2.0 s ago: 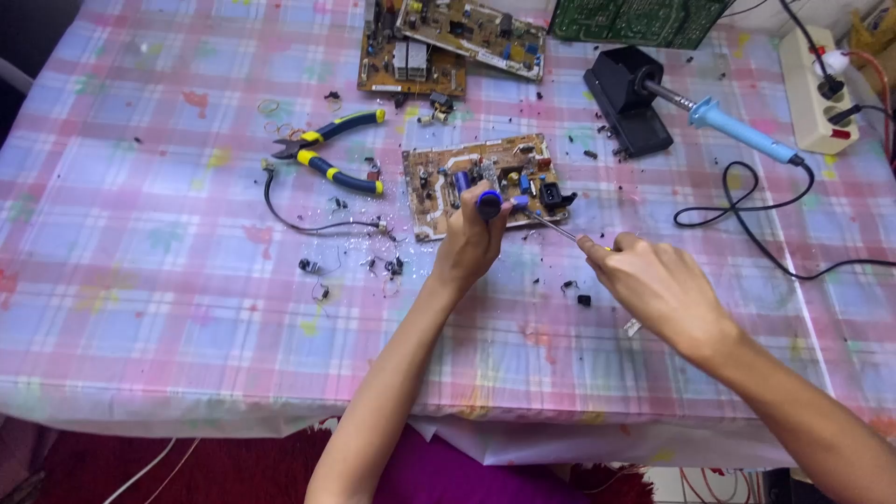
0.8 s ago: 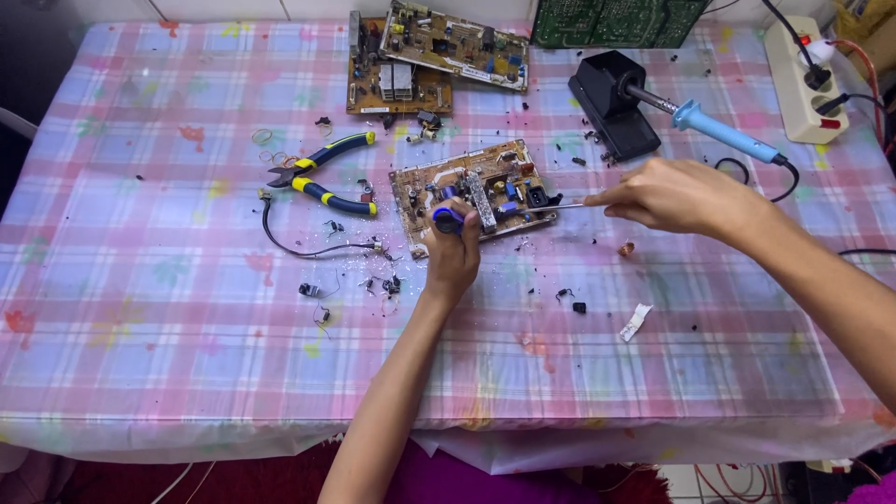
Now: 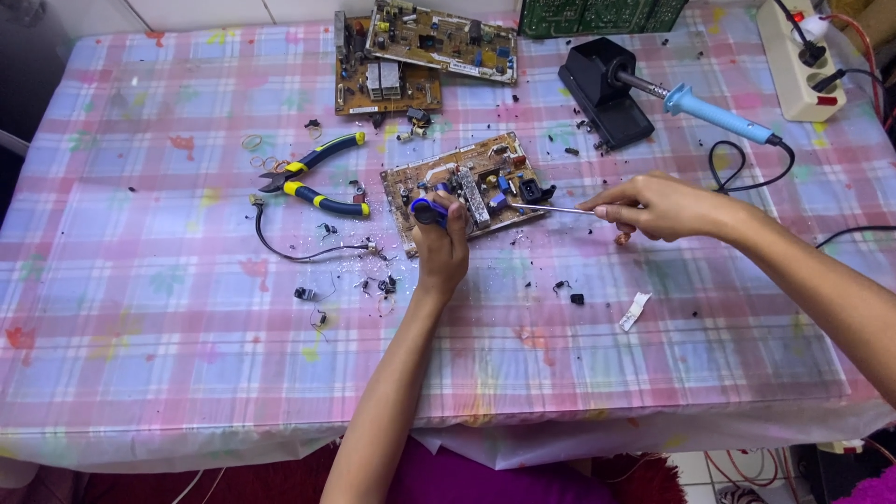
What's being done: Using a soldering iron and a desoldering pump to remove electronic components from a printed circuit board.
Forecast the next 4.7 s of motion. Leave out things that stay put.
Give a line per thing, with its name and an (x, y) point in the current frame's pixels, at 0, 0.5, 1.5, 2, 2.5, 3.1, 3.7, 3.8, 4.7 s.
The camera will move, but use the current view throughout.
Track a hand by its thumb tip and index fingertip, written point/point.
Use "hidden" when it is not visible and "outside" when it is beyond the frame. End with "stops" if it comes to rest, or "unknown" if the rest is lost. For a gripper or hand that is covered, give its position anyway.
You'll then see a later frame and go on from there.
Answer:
yellow-handled screwdriver: (588, 211) (576, 226) (561, 242) (559, 227) (559, 209) (570, 230) (561, 200) (563, 189) (574, 218)
small blue box capacitor: (497, 202) (497, 202) (497, 202) (497, 202) (497, 202) (496, 196) (491, 139) (524, 88) (524, 88)
right hand: (598, 215)/(582, 217) (592, 244)/(576, 230) (568, 252)/(553, 242) (569, 244)/(558, 238) (570, 223)/(556, 211) (577, 243)/(567, 236) (568, 221)/(553, 205) (578, 209)/(563, 188) (587, 227)/(576, 222)

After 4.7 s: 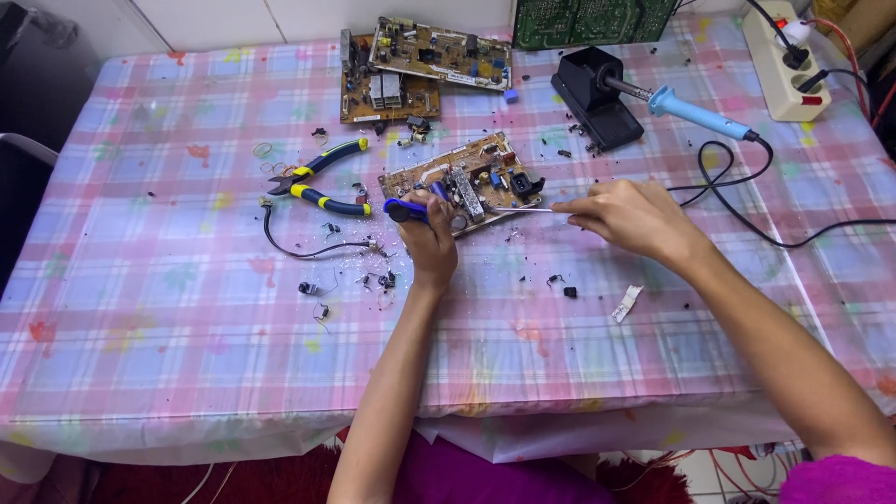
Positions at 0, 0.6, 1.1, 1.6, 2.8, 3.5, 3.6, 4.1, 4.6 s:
blue desoldering pump: (409, 210) (412, 206) (401, 203) (413, 210) (429, 206) (409, 207) stops
yellow-handled screwdriver: (560, 210) (553, 202) (552, 207) (543, 201) (554, 204) (539, 186) (543, 185) (564, 194) (561, 203)
left hand: (434, 198)/(434, 200) (437, 196)/(435, 197) (427, 191)/(426, 191) (439, 195)/(437, 197) (460, 199)/(454, 200) (434, 196)/(435, 196) stops
right hand: (572, 218)/(563, 214) (561, 212)/(549, 210) (571, 227)/(548, 211) (558, 208)/(539, 206) (570, 215)/(551, 206) (544, 181)/(540, 191) (555, 179)/(549, 189) (587, 206)/(566, 193) (582, 210)/(560, 204)

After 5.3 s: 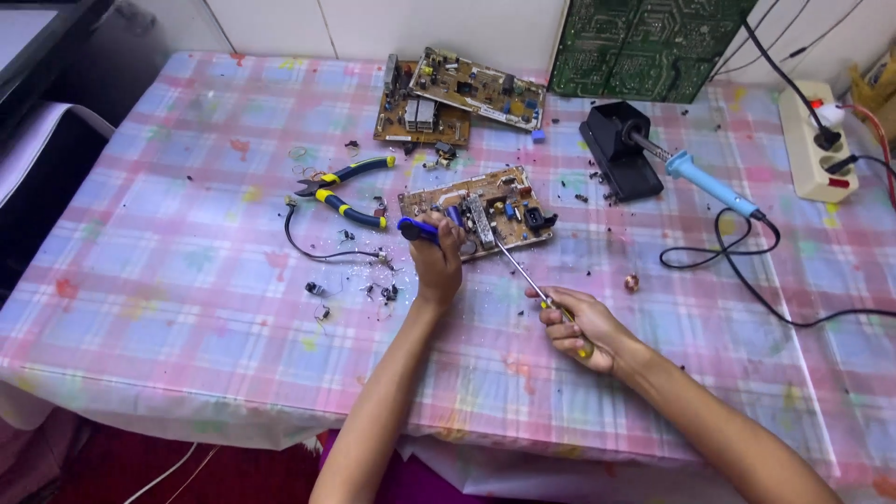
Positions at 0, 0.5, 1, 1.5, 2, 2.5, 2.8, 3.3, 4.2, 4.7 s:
blue desoldering pump: (420, 231) (424, 235) (427, 234) (427, 233) (429, 232) (424, 233) (426, 235) (434, 230) (445, 243) (420, 239)
yellow-handled screwdriver: (540, 294) (537, 294) (528, 284) (561, 278) (554, 262) (553, 270) (556, 266) (548, 267) (558, 251) (569, 267)
left hand: (447, 224)/(445, 224) (452, 229)/(451, 231) (456, 232)/(453, 232) (454, 230)/(451, 232) (457, 229)/(455, 228) (449, 226)/(449, 229) (449, 227)/(449, 230) (463, 229)/(458, 230) (478, 234)/(468, 236) (451, 229)/(447, 229)
right hand: (551, 295)/(532, 292) (542, 306)/(532, 298) (537, 292)/(525, 292) (567, 291)/(562, 281) (566, 274)/(561, 268) (555, 265)/(545, 275) (561, 281)/(553, 262) (552, 267)/(558, 282) (554, 246)/(556, 261) (576, 271)/(574, 280)

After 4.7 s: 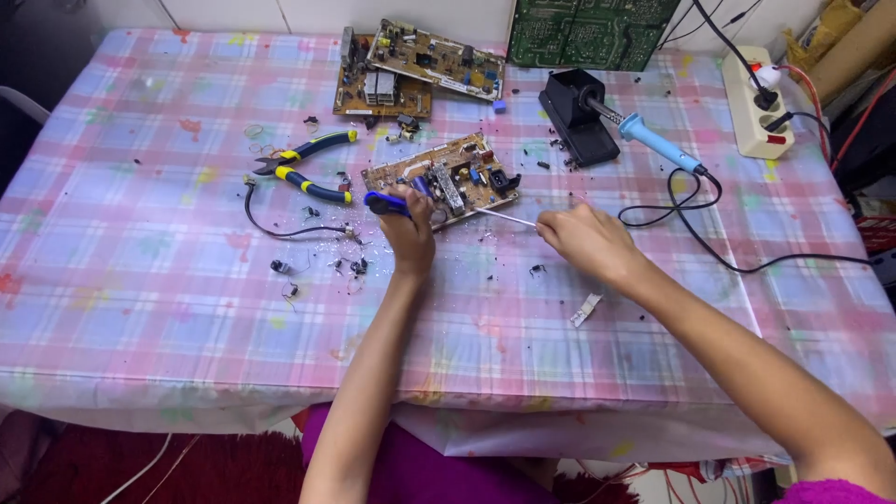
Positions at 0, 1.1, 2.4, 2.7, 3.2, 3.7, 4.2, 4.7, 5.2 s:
brown and green circuit board: (440, 185) (435, 189) (431, 186) (429, 184) (429, 171) (424, 163) (430, 161) (443, 186) (442, 192)
blue desoldering pump: (389, 204) (410, 209) (404, 208) (398, 207) (398, 202) (403, 217) (409, 203) (394, 194) (394, 201)
yellow-handled screwdriver: (536, 225) (561, 216) (558, 207) (513, 203) (487, 201) (489, 191) (542, 155) (544, 173) (517, 210)
left hand: (420, 192)/(416, 194) (439, 201)/(429, 200) (431, 198)/(425, 200) (423, 196)/(420, 199) (426, 198)/(415, 199) (423, 201)/(413, 204) (428, 191)/(415, 192) (416, 192)/(403, 195) (416, 198)/(409, 196)
right hand: (543, 227)/(541, 238) (567, 226)/(562, 224) (562, 211)/(565, 214) (528, 216)/(515, 202) (499, 219)/(489, 200) (506, 208)/(492, 201) (541, 162)/(535, 157) (557, 170)/(559, 179) (531, 213)/(523, 220)

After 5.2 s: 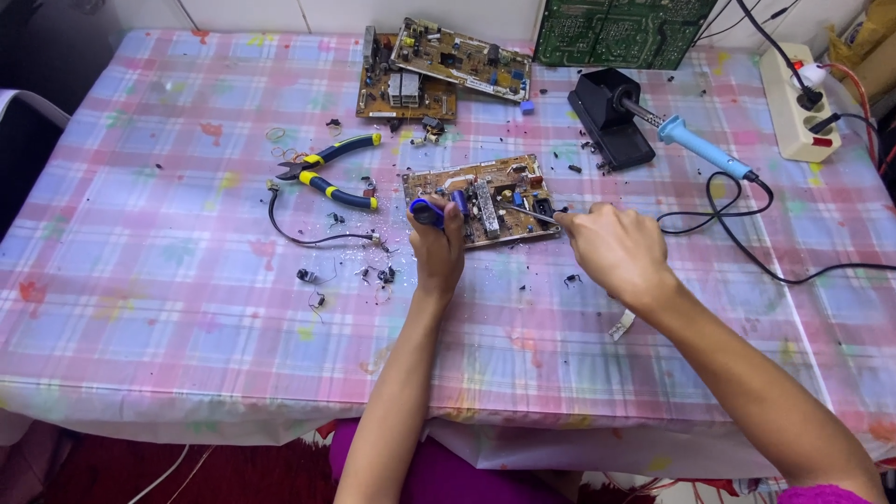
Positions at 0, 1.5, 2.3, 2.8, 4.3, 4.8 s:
yellow-handled screwdriver: (560, 223) (546, 238) (536, 232) (534, 220) (625, 221) (602, 197)
right hand: (576, 227)/(565, 233) (550, 235)/(536, 223) (539, 239)/(534, 224) (543, 242)/(531, 235) (610, 220)/(599, 199) (568, 220)/(560, 199)

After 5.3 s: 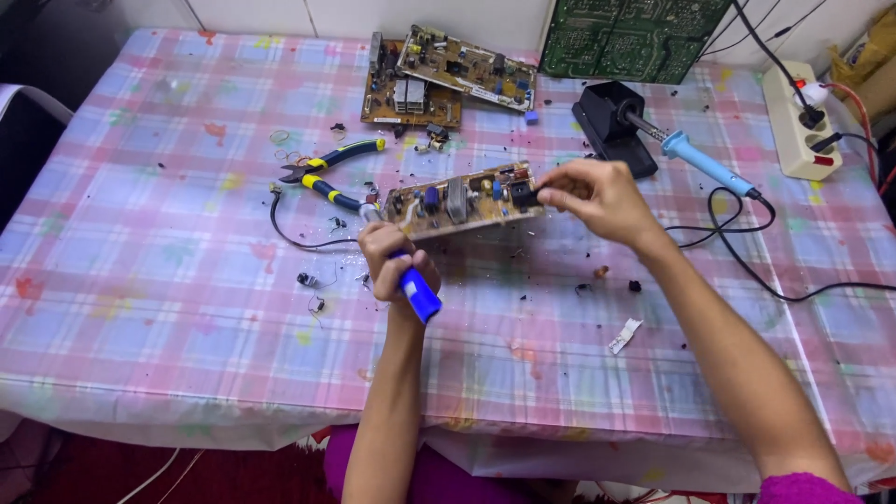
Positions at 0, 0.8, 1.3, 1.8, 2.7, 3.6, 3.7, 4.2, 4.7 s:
brown and green circuit board: (459, 202) (478, 196) (510, 202) (510, 202) (493, 155) (462, 132) (460, 135) (481, 199) (499, 199)
blue desoldering pump: (407, 274) (413, 210) (411, 211) (417, 214) (368, 243) (366, 245) (366, 246) (410, 224) (443, 220)
left hand: (428, 251)/(414, 264) (443, 213)/(424, 201) (443, 212)/(422, 200) (450, 211)/(426, 197) (391, 222)/(375, 220) (391, 225)/(376, 223) (390, 224)/(375, 223) (447, 213)/(436, 209) (475, 215)/(462, 205)
right hand: (543, 198)/(542, 189) (565, 189)/(561, 202) (605, 209)/(603, 206) (609, 260)/(603, 239) (548, 137)/(552, 136) (536, 109)/(558, 92) (529, 116)/(525, 120) (547, 224)/(552, 182) (645, 214)/(653, 196)

